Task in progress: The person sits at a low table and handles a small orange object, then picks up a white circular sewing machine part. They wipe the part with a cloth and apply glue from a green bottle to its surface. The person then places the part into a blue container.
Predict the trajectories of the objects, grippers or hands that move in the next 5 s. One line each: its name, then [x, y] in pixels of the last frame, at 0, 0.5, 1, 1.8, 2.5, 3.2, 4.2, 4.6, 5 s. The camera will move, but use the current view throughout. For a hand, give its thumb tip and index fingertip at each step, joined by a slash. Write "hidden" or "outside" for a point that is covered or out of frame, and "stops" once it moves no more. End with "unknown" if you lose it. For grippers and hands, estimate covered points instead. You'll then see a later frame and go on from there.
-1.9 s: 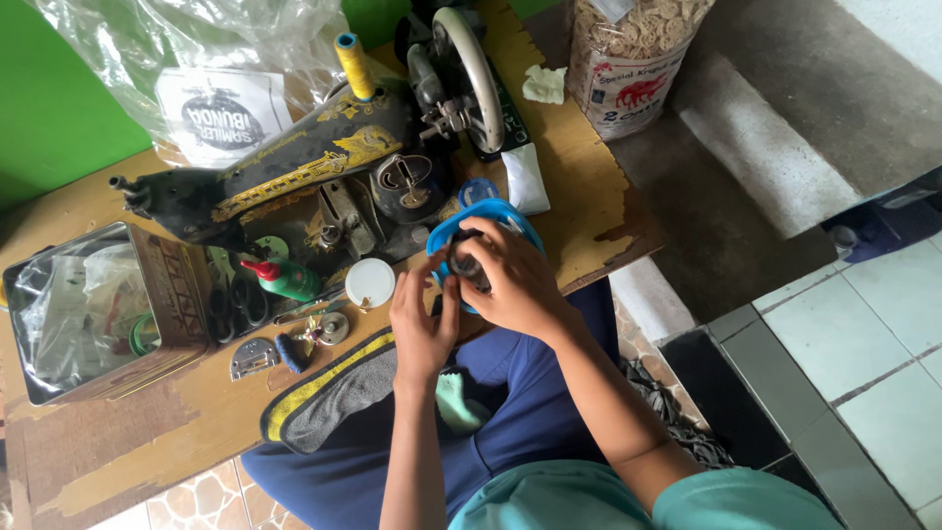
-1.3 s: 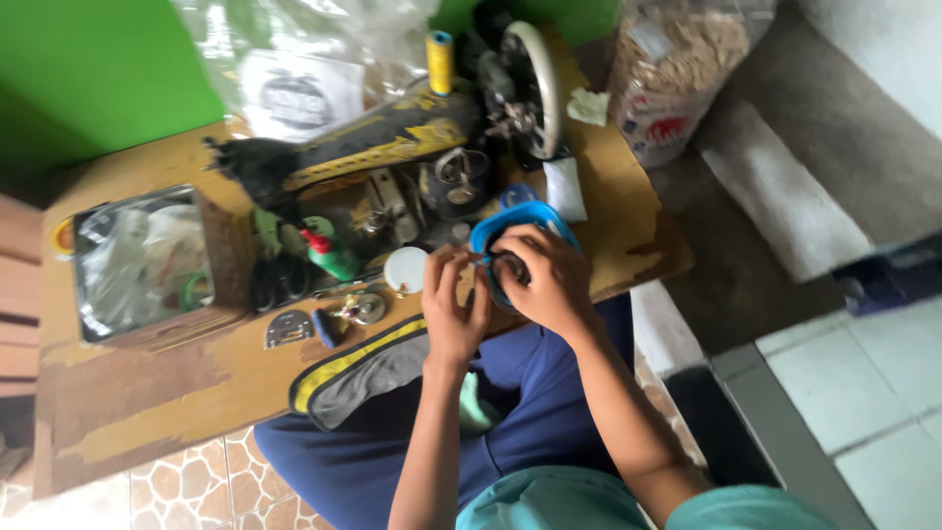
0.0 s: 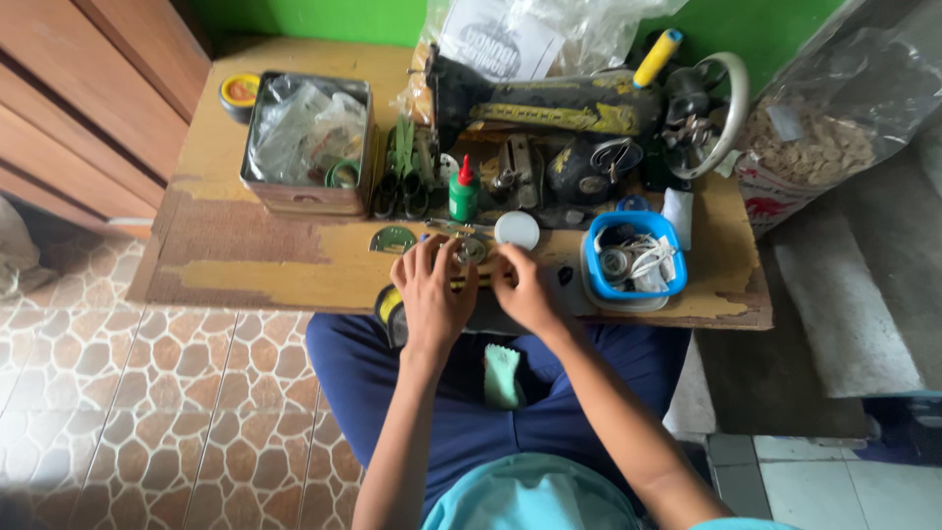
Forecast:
round white and blue needle case: [517, 230] [517, 230] [510, 233] [508, 229] [503, 240] [500, 243] [489, 251] stops
right hand: [495, 265]/[493, 250] [505, 266]/[521, 233] [499, 255]/[520, 224] [498, 255]/[520, 231] [489, 261]/[513, 247] [487, 262]/[510, 254] [481, 273]/[511, 247] [503, 252]/[511, 264] [508, 254]/[510, 259]

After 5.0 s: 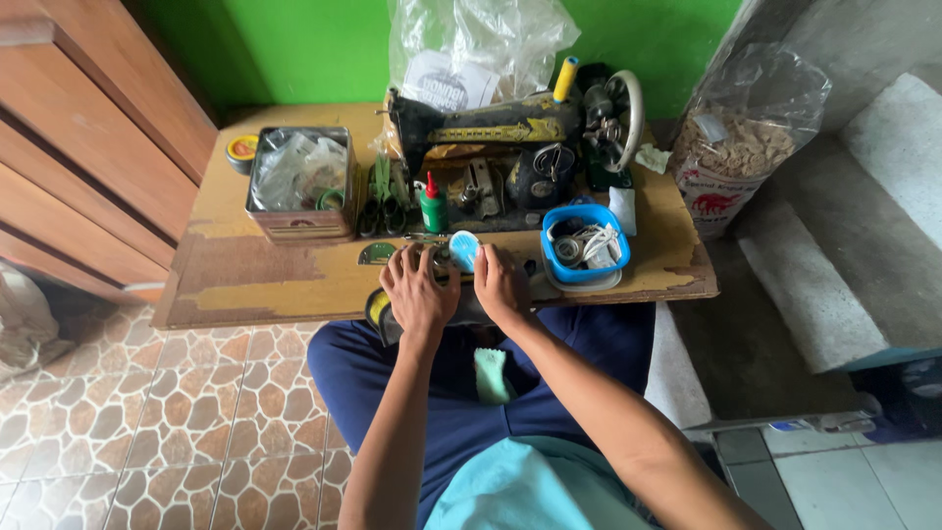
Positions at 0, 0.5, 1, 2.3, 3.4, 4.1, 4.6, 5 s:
round white and blue needle case: [465, 250] [460, 251] [458, 252] [471, 256] [526, 257] [553, 266] [524, 251] [511, 246]
blue plastic container of sewing supplies: [584, 244] [584, 244] [584, 244] [584, 244] [584, 244] [560, 235] [525, 222] [514, 215]
left hand: [453, 267]/[431, 249] [448, 264]/[431, 251] [449, 270]/[432, 252] [455, 261]/[441, 239] [517, 245]/[523, 248] [545, 256]/[549, 259] [514, 241]/[518, 245] [503, 239]/[504, 238]
right hand: [478, 249]/[481, 255] [471, 250]/[478, 260] [470, 254]/[479, 267] [474, 267]/[482, 261] [615, 223]/[631, 199] [578, 251]/[598, 221] [545, 256]/[569, 212] [530, 248]/[554, 204]

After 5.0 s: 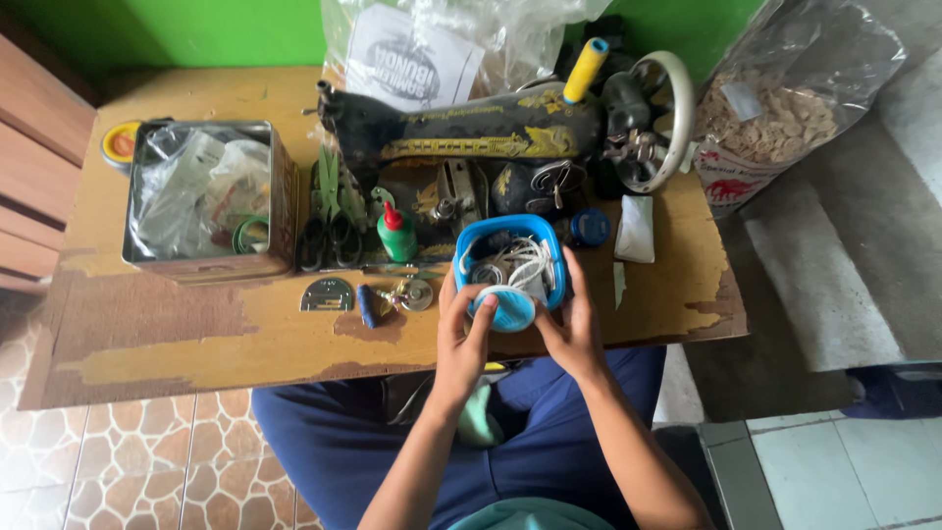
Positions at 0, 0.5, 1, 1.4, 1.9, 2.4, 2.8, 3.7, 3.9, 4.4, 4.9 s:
round white and blue needle case: [505, 309] [464, 326] [419, 433] [435, 438] [398, 451] [359, 352] [341, 336] [375, 314] [376, 310] [383, 312] [388, 317]
grey cloth with yellow stripe: [417, 397] [417, 397] [450, 384] [423, 388] [410, 414] [392, 361] [378, 361] [426, 365] stops
left hand: [494, 301]/[495, 294] [450, 314]/[457, 310] [422, 419]/[419, 407] [438, 432]/[433, 417] [405, 445]/[393, 431] [364, 343]/[354, 327] [318, 330]/[324, 322] [369, 317]/[355, 302] [370, 317]/[347, 297] [371, 318]/[335, 303] [377, 325]/[345, 312]
right hand: [527, 304]/[561, 246] [541, 313]/[578, 271] [472, 386]/[473, 354] [454, 398]/[447, 389] [449, 395]/[441, 384] [414, 366]/[401, 362] [402, 348]/[398, 341] [392, 312]/[385, 280] [394, 310]/[390, 279] [398, 322]/[388, 302] [398, 312]/[391, 307]

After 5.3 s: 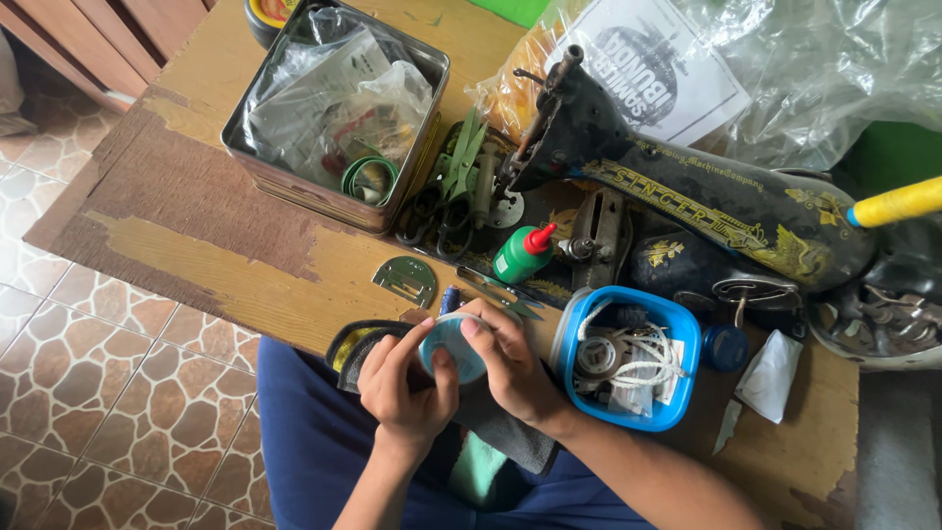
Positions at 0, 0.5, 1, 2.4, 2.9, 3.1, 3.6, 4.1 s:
round white and blue needle case: [455, 347] [460, 350] [451, 310] [462, 302] [454, 306] [456, 306] [460, 314] [456, 316]
left hand: [437, 339]/[423, 316] [453, 346]/[432, 314] [463, 338]/[417, 302] [451, 326]/[433, 318] [449, 337]/[437, 323] [456, 337]/[438, 326] [448, 338]/[438, 329] [445, 340]/[427, 317]
right hand: [469, 323]/[451, 335] [476, 330]/[453, 330] [480, 325]/[460, 303] [467, 325]/[452, 284] [477, 344]/[446, 300] [476, 337]/[448, 302] [459, 342]/[474, 267] [457, 343]/[465, 277]

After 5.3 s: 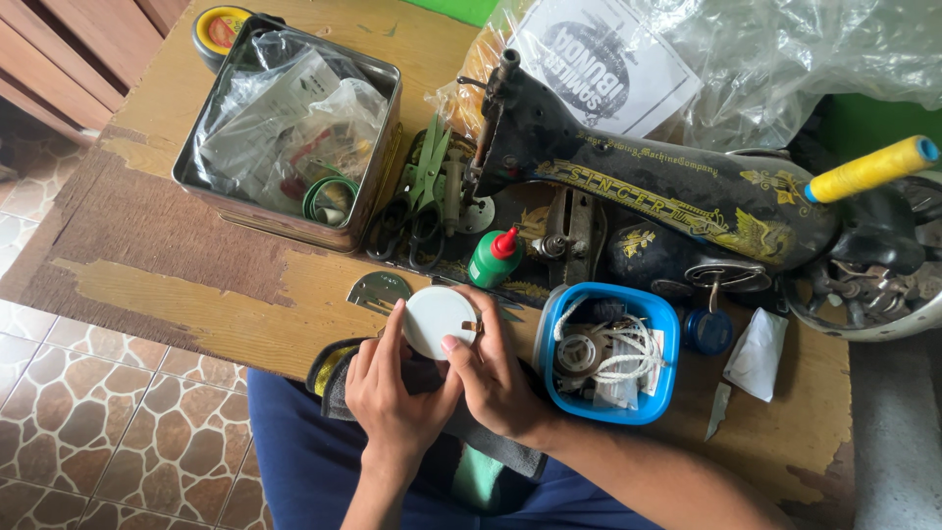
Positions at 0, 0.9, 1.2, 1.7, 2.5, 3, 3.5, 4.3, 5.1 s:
right hand: [450, 343]/[448, 293] [435, 349]/[432, 305] [437, 350]/[432, 305] [438, 354]/[435, 307] [434, 360]/[446, 285] [438, 365]/[445, 290] [436, 368]/[444, 290] [429, 372]/[436, 294] [429, 376]/[436, 296]

